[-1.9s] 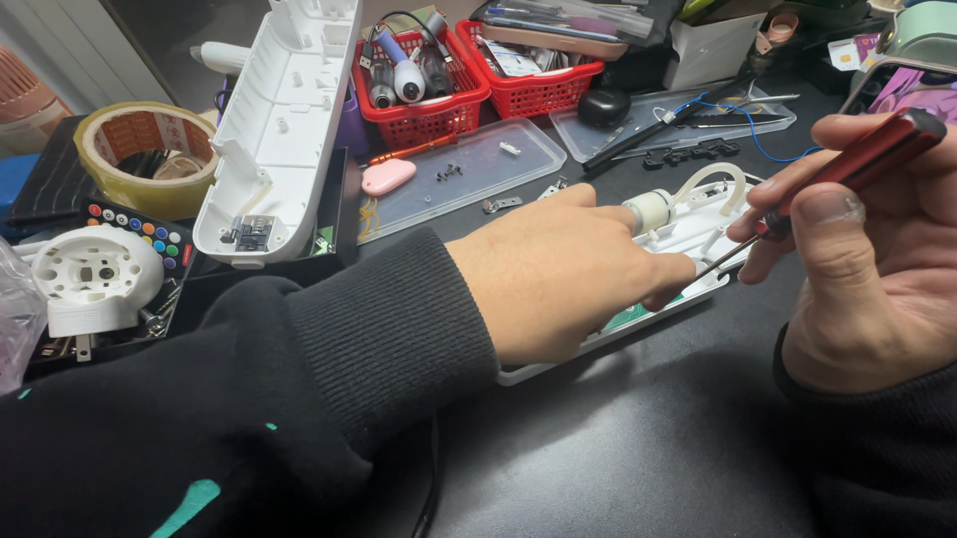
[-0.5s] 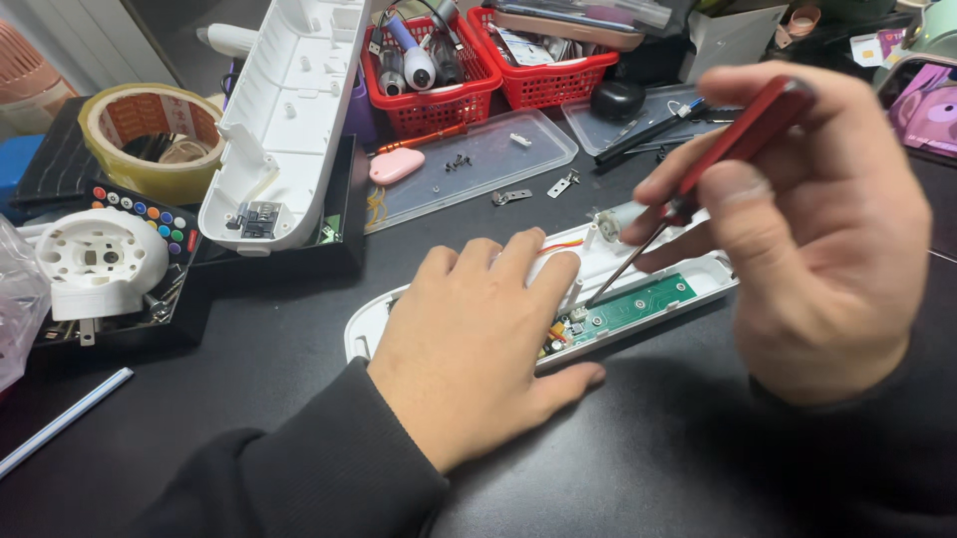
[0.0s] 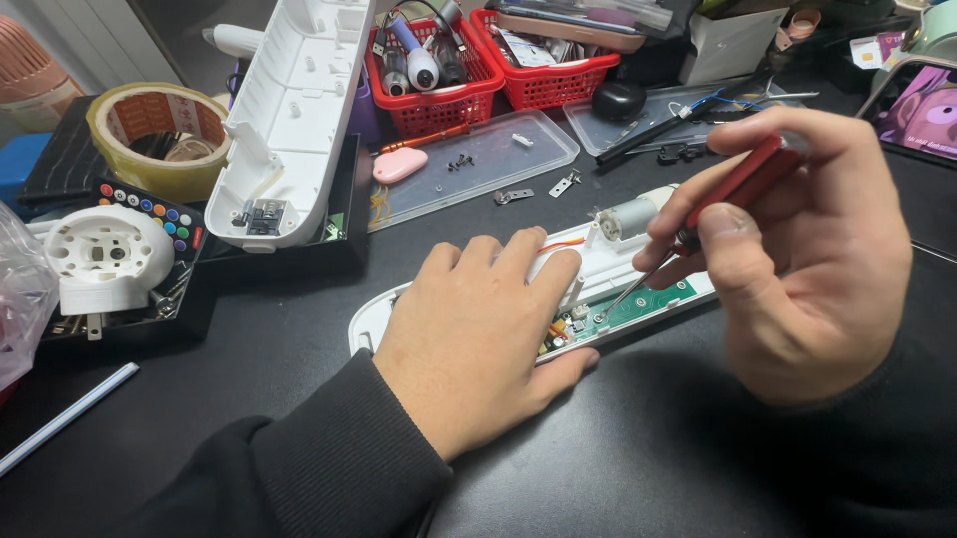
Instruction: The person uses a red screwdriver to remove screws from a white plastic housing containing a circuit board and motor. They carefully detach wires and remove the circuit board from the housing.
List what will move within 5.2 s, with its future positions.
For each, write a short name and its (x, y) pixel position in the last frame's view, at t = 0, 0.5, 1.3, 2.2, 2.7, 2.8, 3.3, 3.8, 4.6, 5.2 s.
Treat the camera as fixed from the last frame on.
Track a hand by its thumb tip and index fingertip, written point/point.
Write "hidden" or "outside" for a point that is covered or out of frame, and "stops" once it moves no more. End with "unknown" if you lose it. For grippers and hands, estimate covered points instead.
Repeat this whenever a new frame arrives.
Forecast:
red-handled screwdriver: (703, 221) (694, 223) (677, 236) (652, 216) (641, 217) (646, 223) (648, 232) (647, 222) stops
small dark screw: (600, 318) (600, 323) (603, 321) (608, 321) (612, 318) (615, 320) (615, 322) (618, 317) stops
right hand: (717, 201)/(730, 143) (704, 205)/(715, 151) (640, 256)/(703, 139) (678, 195)/(648, 99) (622, 217)/(609, 131) (662, 203)/(628, 119) (615, 242)/(629, 154) (634, 215)/(637, 113) (633, 211)/(647, 105) (665, 201)/(631, 109)

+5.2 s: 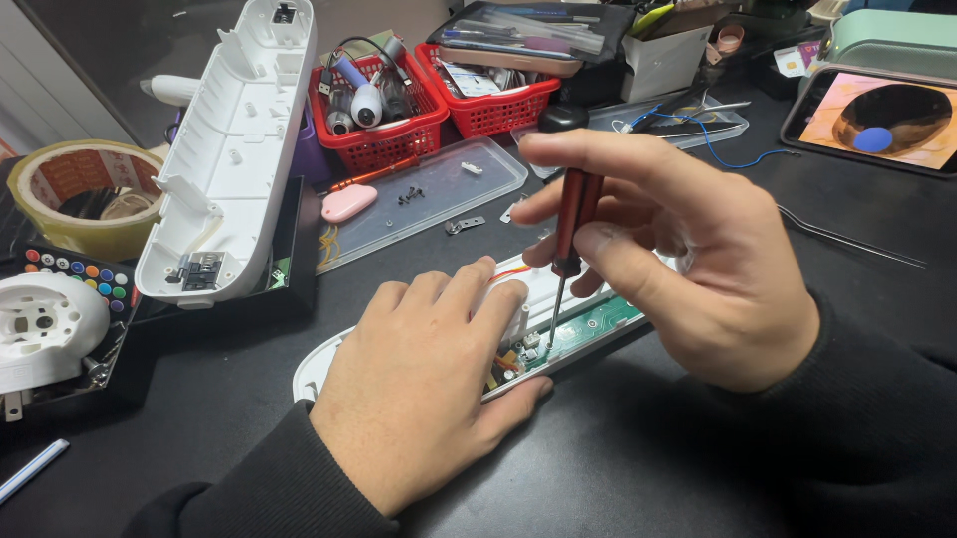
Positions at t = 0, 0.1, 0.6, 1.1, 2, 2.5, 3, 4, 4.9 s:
red-handled screwdriver: (568, 254) (567, 253) (564, 254) (575, 262) (568, 273) (569, 273) (578, 267) (576, 275) (603, 247)
white plastic housing with green circuit board and motor: (526, 318) (526, 318) (527, 319) (527, 318) (527, 319) (529, 319) (528, 318) (530, 319) (591, 298)
small dark screw: (547, 353) (548, 352) (548, 352) (548, 353) (547, 355) (548, 355) (547, 355) (548, 357) (610, 337)
left hand: (544, 389)/(508, 306) (544, 389)/(509, 307) (546, 391)/(507, 306) (545, 390)/(507, 308) (544, 391)/(506, 309) (544, 390)/(506, 309) (544, 392)/(506, 309) (547, 390)/(506, 311) (612, 369)/(571, 297)
right hand: (579, 234)/(537, 147) (580, 237)/(534, 148) (559, 247)/(542, 152) (562, 250)/(575, 181) (552, 269)/(555, 207) (556, 265)/(559, 208) (579, 238)/(572, 193) (571, 262)/(572, 201) (586, 210)/(571, 172)

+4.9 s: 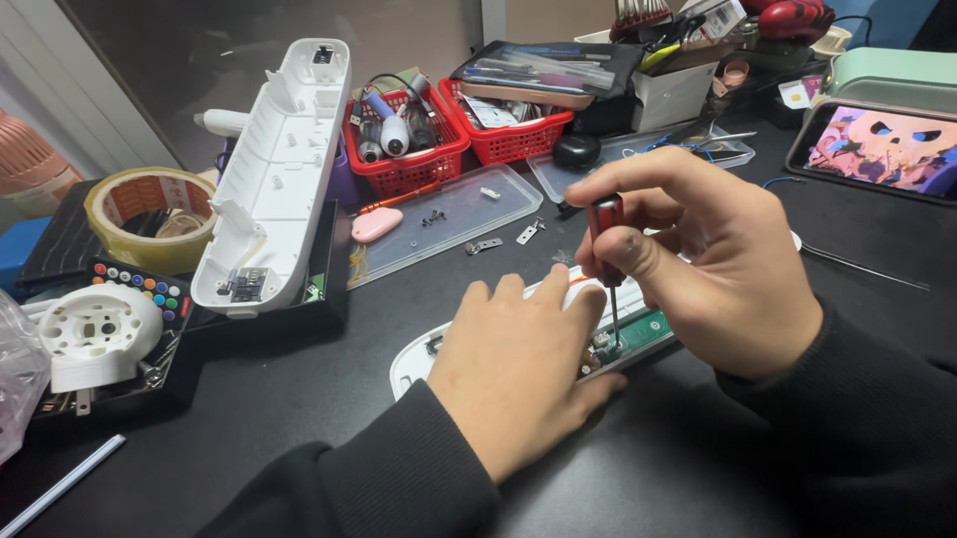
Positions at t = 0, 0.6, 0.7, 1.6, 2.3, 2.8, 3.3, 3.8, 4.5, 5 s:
red-handled screwdriver: (610, 266) (623, 256) (624, 257) (623, 253) (622, 255) (620, 254) (620, 256) (620, 256) (709, 175) (714, 175)
left hand: (621, 381)/(583, 313) (556, 263)/(513, 253) (484, 211)/(471, 206) (410, 233)/(407, 238) (428, 228)/(432, 233) (539, 306)/(550, 303) (539, 311)/(554, 317) (549, 307)/(552, 328) (564, 297)/(570, 262) (567, 306)/(579, 257)
right hand: (595, 234)/(582, 201) (614, 212)/(602, 181) (613, 215)/(602, 181) (616, 205)/(604, 176) (618, 206)/(602, 177) (613, 210)/(599, 176) (613, 209)/(599, 172) (613, 209)/(599, 172) (732, 134)/(797, 59) (745, 154)/(817, 57)

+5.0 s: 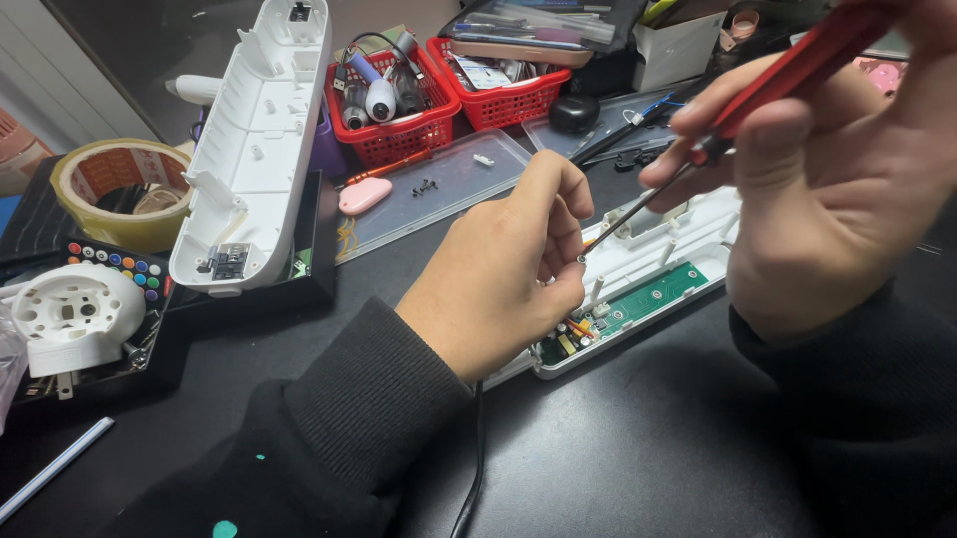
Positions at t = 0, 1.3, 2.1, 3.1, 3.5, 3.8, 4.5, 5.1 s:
red-handled screwdriver: (733, 127) (710, 151) (727, 145) stops
small dark screw: (580, 259) (588, 271) stops
left hand: (567, 277)/(580, 224) (570, 282)/(596, 232) (579, 281)/(612, 234) (578, 281)/(613, 231) (579, 284)/(618, 230) (579, 285)/(618, 229) stops
right hand: (771, 100)/outside (731, 142)/(789, 33) (768, 132)/outside (773, 135)/(831, 11) (771, 139)/(848, 1) (768, 138)/(836, 8) (767, 135)/(830, 12) (762, 133)/(828, 16)

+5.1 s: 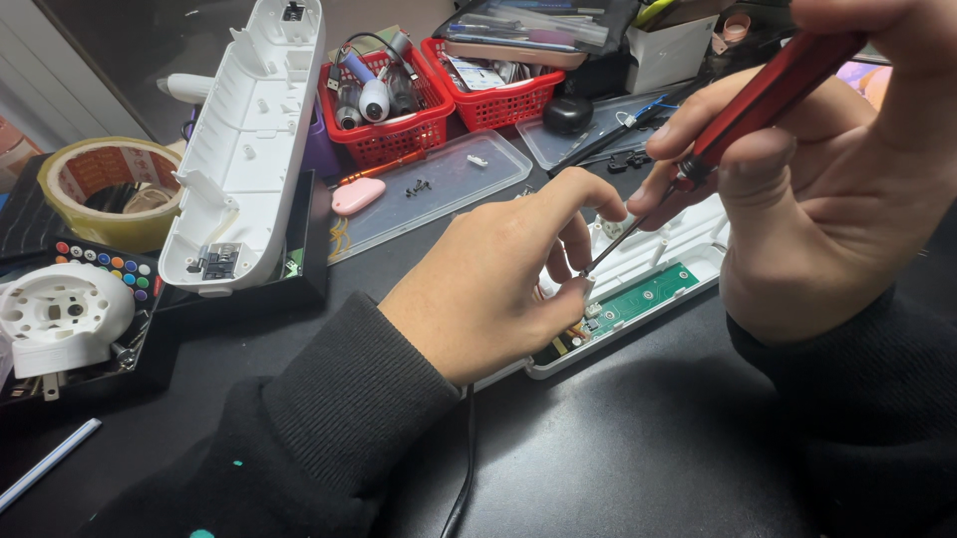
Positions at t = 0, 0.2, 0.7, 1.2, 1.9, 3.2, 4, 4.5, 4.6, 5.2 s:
red-handled screwdriver: (715, 148) (714, 148) (715, 147) (727, 144) (730, 146) (650, 238) (610, 251) (598, 261) (596, 262) (613, 262)
white plastic housing with green circuit board and motor: (591, 297) (591, 297) (591, 297) (591, 297) (582, 297) (553, 333) stops
small dark screw: (583, 275) (583, 275) (584, 273) (587, 272) (588, 274) (537, 360) (547, 358) stops
left hand: (574, 291)/(616, 228) (574, 292)/(615, 229) (575, 297)/(614, 230) (607, 379)/(596, 231) (578, 402)/(577, 241) (529, 433)/(563, 288) stops
right hand: (748, 134)/(812, 19) (751, 138)/(815, 23) (751, 138)/(809, 14) (774, 140)/outside (774, 143)/outside (672, 242)/(726, 96) (627, 249)/(643, 148) (613, 253)/(621, 164) (614, 257)/(623, 167) (628, 260)/(646, 171)

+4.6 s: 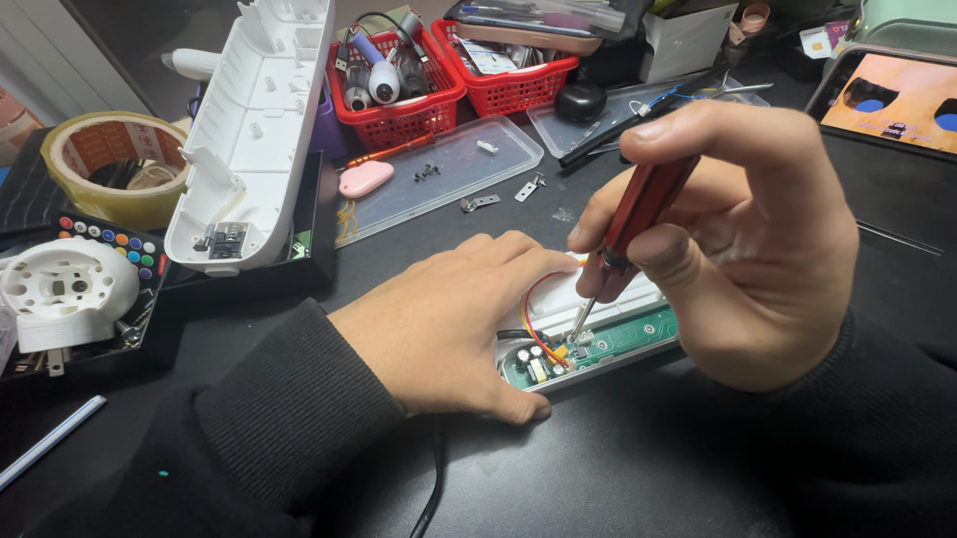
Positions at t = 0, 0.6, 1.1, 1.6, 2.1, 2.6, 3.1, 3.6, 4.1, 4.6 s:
red-handled screwdriver: (624, 244) (641, 245) (650, 243) (652, 240) (655, 237) (655, 238) (657, 235) (645, 240) (626, 251) (622, 253)
right hand: (644, 238)/(655, 147) (659, 242)/(679, 151) (667, 241)/(695, 146) (672, 239)/(697, 141) (676, 233)/(704, 139) (671, 233)/(704, 138) (673, 230)/(704, 134) (662, 237)/(689, 145) (646, 246)/(660, 170) (642, 249)/(650, 171)

